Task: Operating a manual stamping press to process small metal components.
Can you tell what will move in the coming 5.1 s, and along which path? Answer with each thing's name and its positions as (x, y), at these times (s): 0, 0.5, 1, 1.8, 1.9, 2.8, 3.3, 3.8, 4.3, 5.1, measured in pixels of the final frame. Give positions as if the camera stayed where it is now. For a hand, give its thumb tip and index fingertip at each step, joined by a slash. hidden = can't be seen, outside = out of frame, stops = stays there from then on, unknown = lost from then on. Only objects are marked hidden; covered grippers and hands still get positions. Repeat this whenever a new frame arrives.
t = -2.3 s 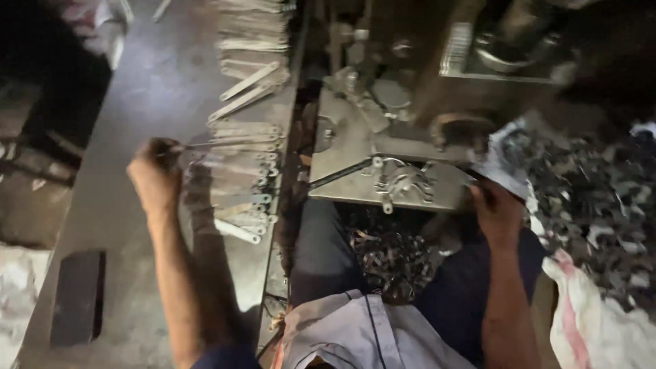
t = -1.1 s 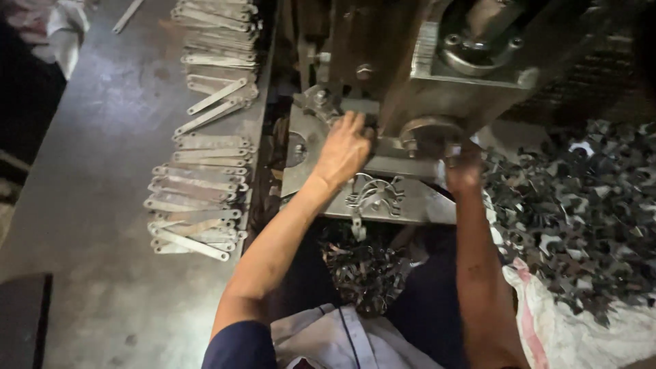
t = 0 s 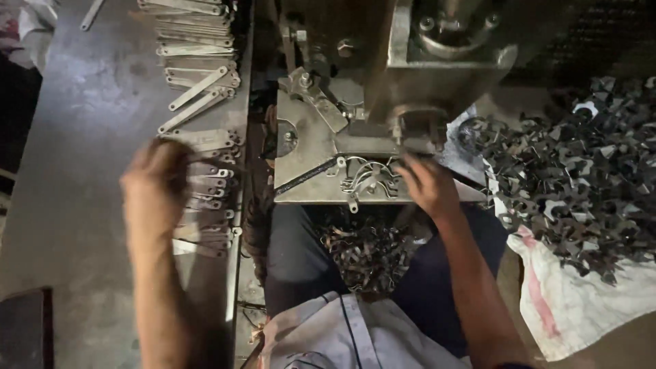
flat metal strip with end holes: (205, 156) (382, 129) hidden hidden hidden hidden hidden hidden hidden hidden
flat metal strip with end holes: hidden hidden hidden hidden hidden hidden hidden (184, 170) (267, 184) hidden
left hand: (188, 163)/(192, 151) (356, 127)/(361, 122) (315, 161)/(322, 143) (153, 184)/(152, 177) (142, 183)/(147, 173) (359, 130)/(354, 121) (242, 176)/(244, 153) (148, 181)/(148, 167) (241, 162)/(248, 143) (358, 136)/(354, 128)
right hand: (399, 172)/(405, 160) (432, 147)/(432, 140) (456, 148)/(470, 138) (429, 179)/(435, 173) (425, 184)/(429, 177) (436, 134)/(447, 130) (457, 167)/(464, 163) (425, 176)/(432, 171) (392, 174)/(398, 158) (433, 139)/(449, 132)

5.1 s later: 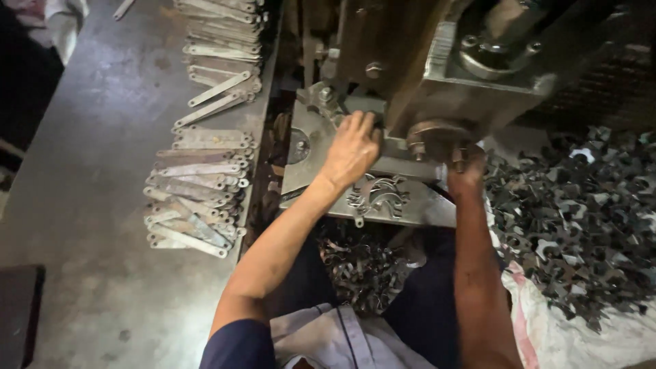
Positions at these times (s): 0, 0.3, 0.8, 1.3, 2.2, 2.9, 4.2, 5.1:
dark metal strip with end holes: hidden hidden (193, 147) (291, 171) hidden hidden hidden hidden
left hand: (375, 142)/(371, 133) (280, 167)/(285, 147) (156, 164)/(152, 158) (290, 158)/(291, 140) (362, 139)/(364, 130) (170, 161)/(170, 158) (338, 151)/(352, 128) (153, 177)/(160, 174)
right hand: (446, 152)/(462, 146) (459, 180)/(464, 174) (438, 191)/(443, 189) (413, 188)/(413, 179) (451, 142)/(462, 138) (426, 189)/(432, 184) (455, 150)/(466, 139) (433, 187)/(435, 180)

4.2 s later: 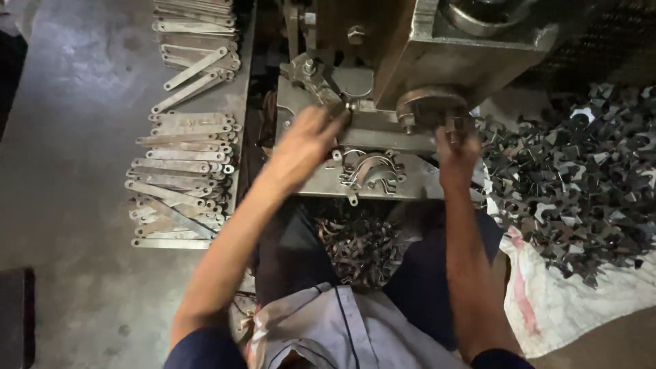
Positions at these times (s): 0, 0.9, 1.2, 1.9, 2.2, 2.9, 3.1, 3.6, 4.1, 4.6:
flat metal strip with end holes: hidden (164, 186) (262, 185) hidden hidden hidden hidden (393, 120) (378, 159) (378, 159)
flat metal strip with end holes: hidden hidden hidden hidden hidden (176, 164) (171, 157) (318, 158) hidden hidden
left hand: (320, 143)/(334, 118) (121, 179)/(129, 175) (239, 161)/(243, 145) (342, 115)/(340, 105) (339, 123)/(345, 102) (136, 168)/(146, 166) (139, 175)/(144, 171) (286, 140)/(294, 126) (353, 118)/(352, 109) (296, 121)/(313, 98)
right hand: (441, 137)/(453, 125) (419, 176)/(422, 169) (389, 157)/(399, 142) (429, 112)/(437, 105) (426, 118)/(442, 108) (438, 177)/(438, 174) (439, 176)/(439, 172) (379, 141)/(391, 121) (445, 121)/(444, 113) (443, 130)/(453, 120)

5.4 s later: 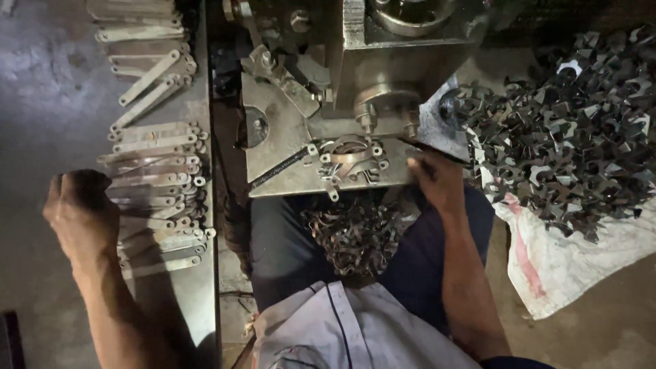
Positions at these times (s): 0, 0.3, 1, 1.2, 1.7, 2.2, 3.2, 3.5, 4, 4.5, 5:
silver metal strip with end holes: (138, 176) (278, 156) hidden hidden hidden hidden (369, 139) (339, 176) (321, 203) outside outside
rusty metal strip with end holes: hidden hidden hidden hidden hidden (134, 164) (314, 209) (334, 216) hidden hidden hidden
left hand: (92, 190)/(100, 184) (232, 148)/(232, 135) (327, 105)/(321, 100) (322, 113)/(323, 97) (128, 188)/(120, 171) (95, 169)/(106, 168) (286, 190)/(292, 187) (313, 194)/(317, 190) (327, 199)/(329, 190) (308, 201)/(313, 194) (309, 192)/(311, 177)
right hand: (412, 160)/(414, 153) (366, 137)/(374, 128) (412, 103)/(426, 90) (414, 109)/(426, 94) (407, 166)/(410, 158) (399, 158)/(398, 151) (375, 160)/(369, 154) (346, 178)/(324, 177) (317, 200)/(305, 205) (71, 113)/(82, 126) (269, 200)/(259, 190)

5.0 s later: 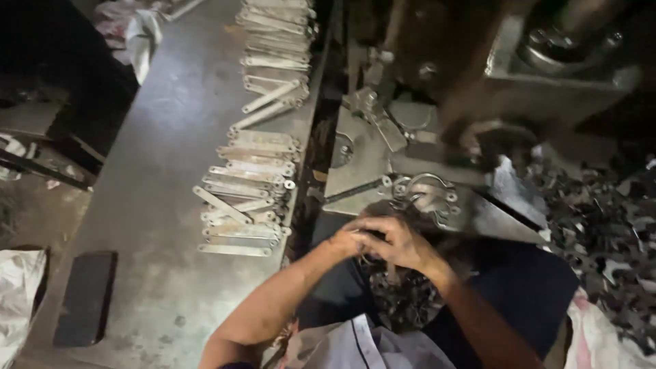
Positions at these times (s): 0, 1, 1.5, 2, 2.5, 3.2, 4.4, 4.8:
bunch of curved metal clamps: (422, 197) (422, 197) (422, 197) (422, 197) (433, 193) (441, 206) stops
left hand: (377, 237)/(381, 223) (395, 175)/(396, 169) (405, 151)/(414, 135) (409, 150)/(412, 137) (425, 194)/(428, 165) (437, 236)/(449, 204) (410, 218)/(433, 194) (418, 222)/(427, 212)
right hand: (358, 238)/(348, 228) (472, 211)/(461, 213) (513, 152)/(508, 144) (490, 162)/(497, 157) (479, 174)/(485, 163) (480, 215)/(478, 202) (491, 197)/(490, 196) (483, 205)/(484, 203)

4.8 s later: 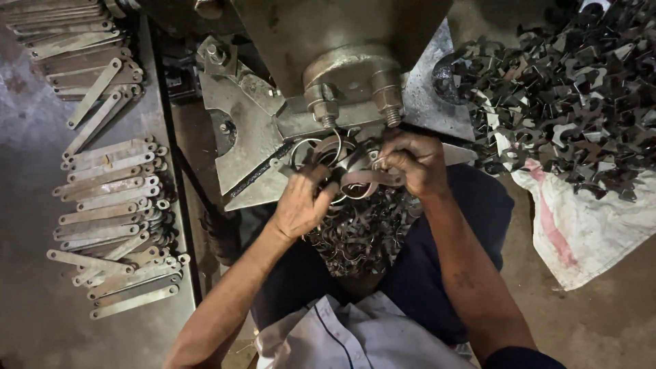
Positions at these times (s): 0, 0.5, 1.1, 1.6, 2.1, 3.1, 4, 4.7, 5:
rusty metal strip with end holes: hidden hidden hidden hidden hidden hidden (327, 99) (302, 135) (313, 149)
curved metal clamp: hidden hidden hidden (291, 136) (314, 136) (349, 219) hidden hidden hidden
left hand: (327, 194)/(331, 182) (320, 175)/(321, 139) (317, 186)/(331, 164) (317, 245)/(327, 221) (300, 164)/(288, 133) (326, 211)/(329, 201) (228, 232)/(225, 206) (229, 233)/(230, 211) (230, 229)/(234, 209)
right hand: (386, 157)/(386, 154) (383, 149)/(377, 150) (382, 143)/(377, 145) (376, 148)/(377, 165) (351, 156)/(349, 131) (381, 163)/(383, 155) (314, 131)/(309, 118) (302, 116)/(300, 109) (305, 139)/(302, 134)

